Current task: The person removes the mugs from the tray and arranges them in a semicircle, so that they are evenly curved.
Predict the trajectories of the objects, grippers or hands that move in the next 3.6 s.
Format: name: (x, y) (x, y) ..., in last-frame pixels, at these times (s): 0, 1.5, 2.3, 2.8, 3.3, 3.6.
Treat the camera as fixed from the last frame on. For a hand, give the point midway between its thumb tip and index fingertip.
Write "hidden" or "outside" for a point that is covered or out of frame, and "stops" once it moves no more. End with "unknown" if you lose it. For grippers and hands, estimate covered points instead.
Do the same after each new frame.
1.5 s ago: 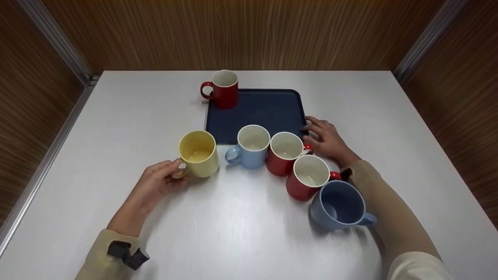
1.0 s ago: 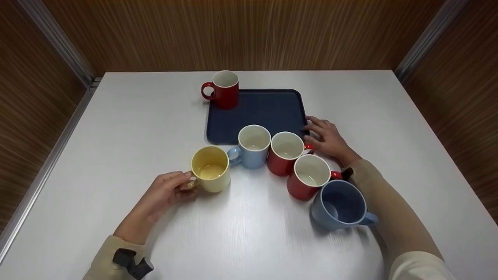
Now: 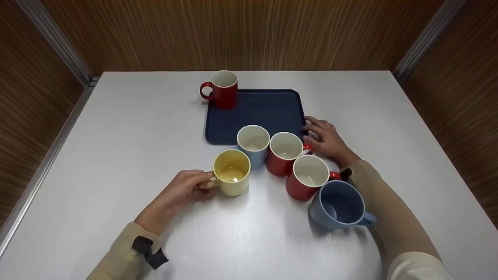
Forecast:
left hand: (213, 179) (218, 175) (221, 171) (215, 159) (212, 145) (211, 137)

